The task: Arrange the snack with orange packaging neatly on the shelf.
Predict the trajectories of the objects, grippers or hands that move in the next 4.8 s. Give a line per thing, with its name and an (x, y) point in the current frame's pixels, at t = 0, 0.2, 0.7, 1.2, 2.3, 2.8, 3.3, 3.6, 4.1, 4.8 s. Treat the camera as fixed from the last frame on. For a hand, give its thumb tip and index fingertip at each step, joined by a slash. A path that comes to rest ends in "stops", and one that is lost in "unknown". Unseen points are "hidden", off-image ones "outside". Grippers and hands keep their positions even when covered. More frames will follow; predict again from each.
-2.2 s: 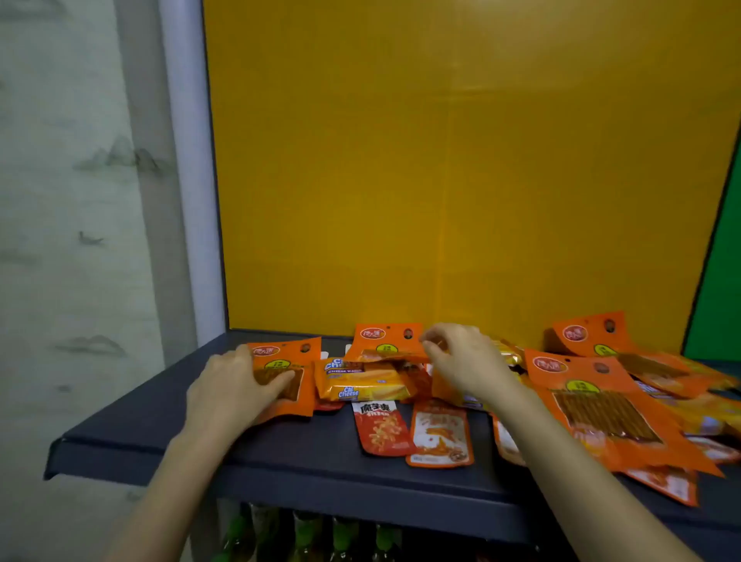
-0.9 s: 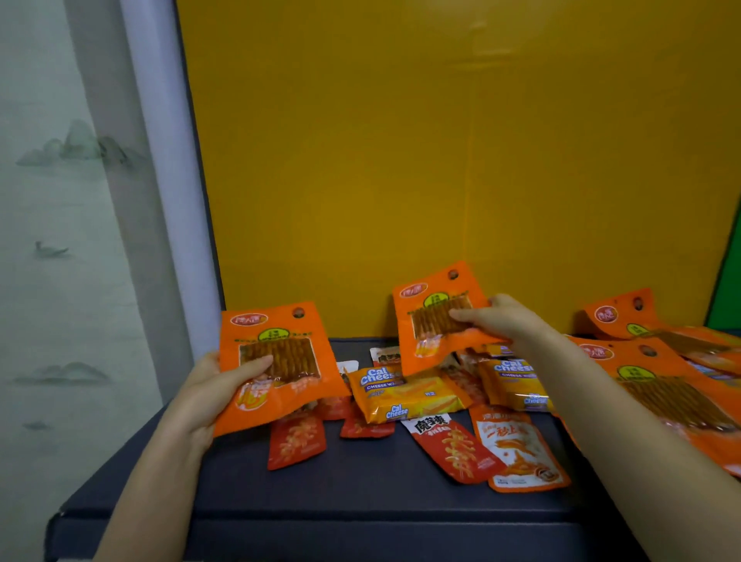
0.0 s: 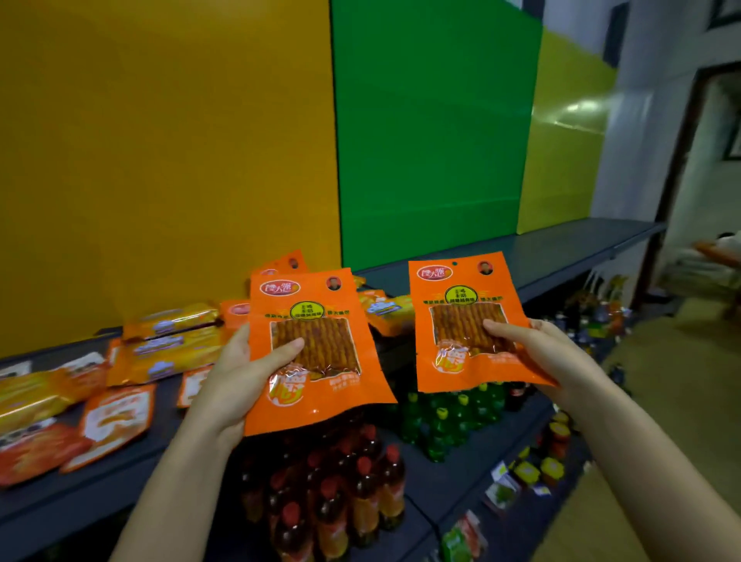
orange spicy strip packet: (315, 350) (398, 344) (471, 302) (452, 266) (395, 278) (397, 268) stops
orange spicy strip packet: (469, 324) (550, 322) (599, 287) (543, 251) (476, 271) (453, 288) stops
orange spicy strip packet: (236, 315) (236, 315) (236, 315) (236, 315) (236, 315) (236, 315) (236, 315) (236, 315) (279, 333) (285, 325)
orange spicy strip packet: (281, 265) (281, 265) (281, 265) (281, 265) (281, 265) (281, 265) (281, 265) (281, 265) (299, 284) (309, 280)
left hand: (301, 338)/(291, 311) (397, 333)/(380, 313) (479, 290)/(463, 281) (460, 258)/(455, 254) (403, 261)/(387, 264) (403, 275)/(391, 276) (353, 303)/(339, 309) (291, 306)/(264, 313) (291, 320)/(231, 328) (290, 319)/(258, 297)
right hand: (478, 323)/(472, 325) (553, 322)/(544, 322) (599, 287)/(593, 290) (541, 251)/(536, 254) (475, 269)/(471, 260) (455, 282)/(453, 267) (421, 267)/(414, 265) (371, 270)/(364, 270) (323, 272)/(336, 277) (327, 281)/(332, 277)

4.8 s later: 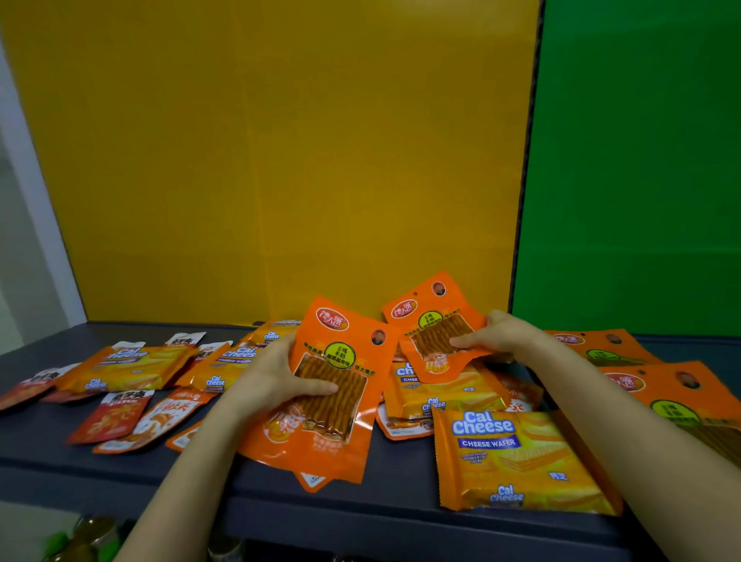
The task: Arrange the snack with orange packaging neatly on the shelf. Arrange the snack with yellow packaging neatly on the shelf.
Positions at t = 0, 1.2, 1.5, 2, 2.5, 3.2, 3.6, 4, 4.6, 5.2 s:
orange spicy strip packet: (328, 392) outside outside outside outside outside outside stops
orange spicy strip packet: (438, 330) outside outside outside outside outside outside outside outside outside
left hand: (340, 386)/(322, 343) outside outside outside outside outside outside outside outside outside
right hand: (445, 342)/(462, 337) outside outside outside outside outside outside outside outside outside

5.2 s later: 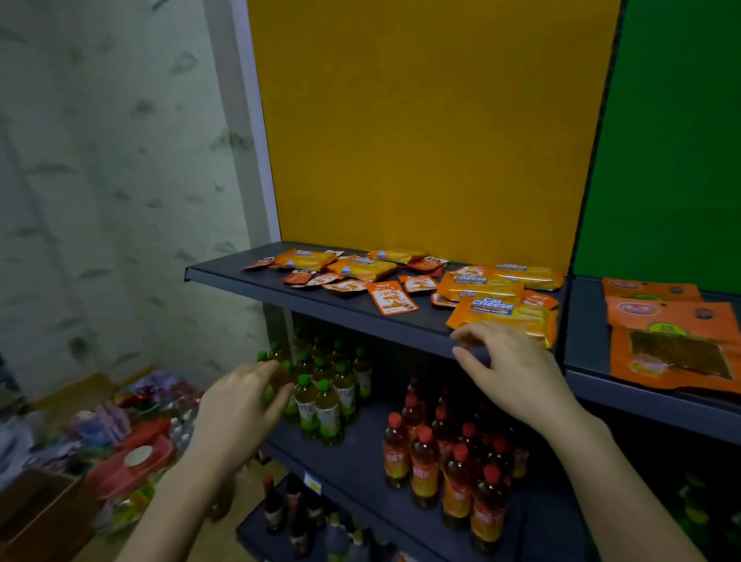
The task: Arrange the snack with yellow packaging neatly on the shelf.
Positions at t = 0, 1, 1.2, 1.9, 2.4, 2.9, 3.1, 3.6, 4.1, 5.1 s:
yellow Cal Cheese wafer pack: (304, 260) (304, 260) (304, 260) (313, 260) (318, 218) (456, 285) (557, 368) outside outside outside
yellow Cal Cheese wafer pack: (362, 268) (362, 268) (362, 268) (367, 268) (386, 234) (551, 363) outside hidden hidden outside
left hand: (295, 377)/(287, 374) (285, 254)/(273, 256) (297, 248)/(278, 249) (305, 254)/(304, 253) (306, 215)/(304, 213) (426, 274)/(431, 270) (518, 345)/(525, 340) outside outside outside
right hand: (452, 340)/(447, 328) (368, 257)/(382, 251) (363, 255)/(386, 261) (352, 260)/(390, 258) (376, 233)/(403, 231) (548, 368)/(590, 368) outside unknown

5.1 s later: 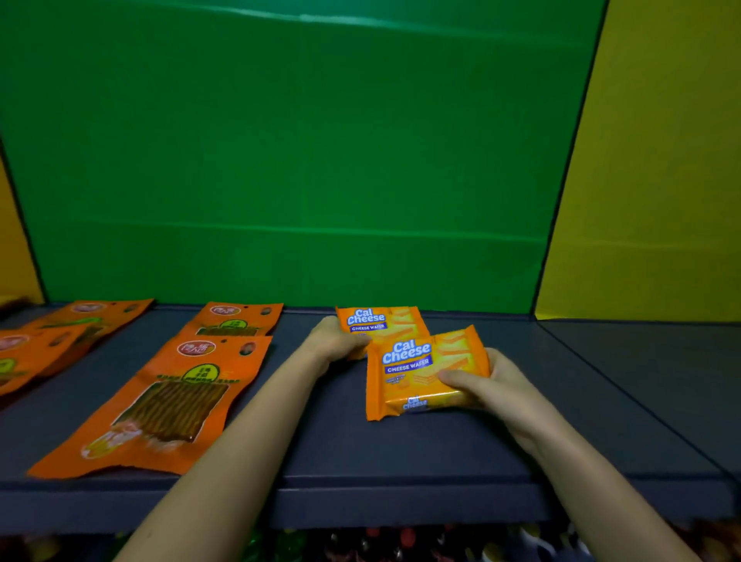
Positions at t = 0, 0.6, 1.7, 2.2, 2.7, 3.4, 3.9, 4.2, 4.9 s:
yellow Cal Cheese wafer pack: (426, 372) (389, 363) (391, 349) stops
left hand: (368, 341)/(366, 338) (371, 321)/(357, 326) (187, 367)/(184, 361) unknown
right hand: (435, 375)/(450, 356) (404, 350)/(433, 353) (391, 355)/(385, 345) outside outside outside outside outside outside

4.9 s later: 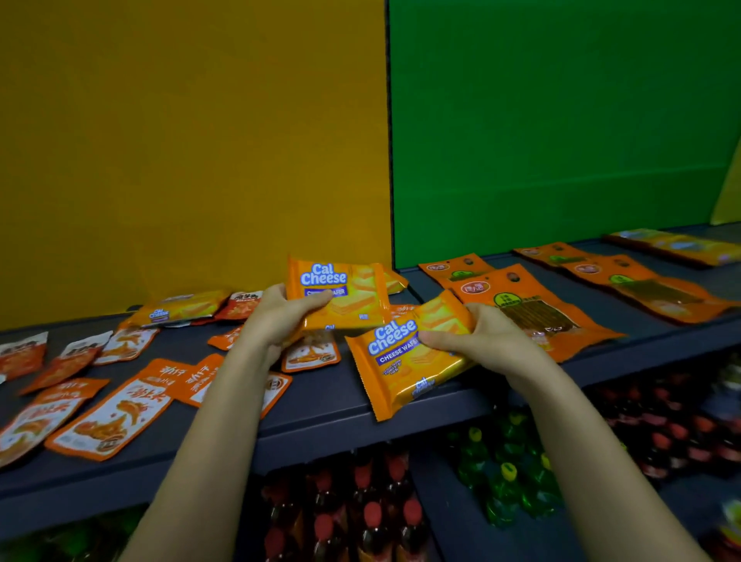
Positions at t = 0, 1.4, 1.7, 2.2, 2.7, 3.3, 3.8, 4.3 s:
yellow Cal Cheese wafer pack: (338, 294) outside outside outside outside outside stops
yellow Cal Cheese wafer pack: (415, 353) outside outside outside outside (736, 223) (715, 228) outside
left hand: (334, 295)/(327, 290) outside outside outside outside outside outside outside
right hand: (415, 337)/(437, 323) outside outside outside outside outside/(738, 216) (732, 218)/(735, 219) outside

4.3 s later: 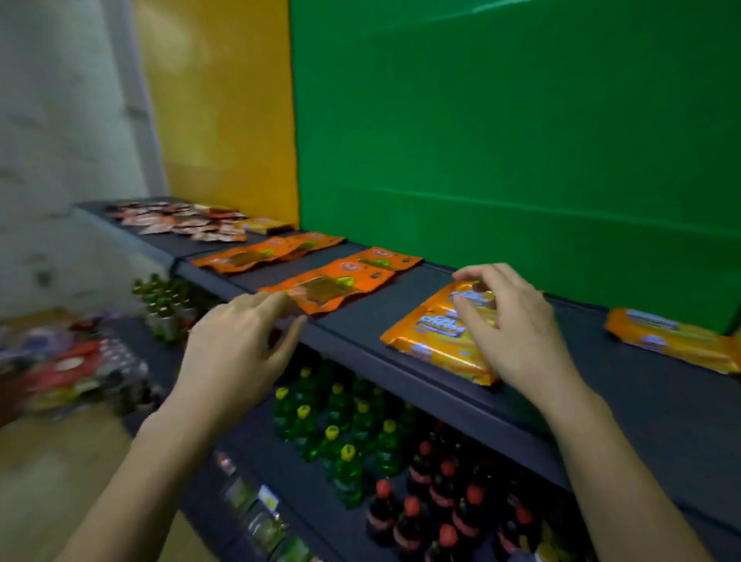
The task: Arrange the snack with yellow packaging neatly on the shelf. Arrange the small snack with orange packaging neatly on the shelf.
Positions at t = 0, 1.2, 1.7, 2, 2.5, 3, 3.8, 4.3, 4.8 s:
yellow Cal Cheese wafer pack: hidden (205, 207) (205, 207) (205, 207) (205, 207) (205, 207) (213, 208) (210, 209) (194, 192)
yellow Cal Cheese wafer pack: (264, 226) (264, 226) (264, 226) (264, 226) (264, 226) (264, 226) (264, 226) (264, 227) (254, 211)
left hand: (307, 317)/(295, 313) outside outside outside outside (104, 195)/(110, 196) (209, 203)/(216, 202) (204, 204)/(212, 205) (196, 192)/(196, 187)
right hand: (456, 294)/(453, 275) (9, 427)/(9, 417) (9, 335)/(11, 330) (29, 311)/(33, 308) (70, 251)/(79, 247) (149, 203)/(159, 201) (247, 201)/(261, 202) (247, 219)/(276, 228) (244, 205)/(256, 209)

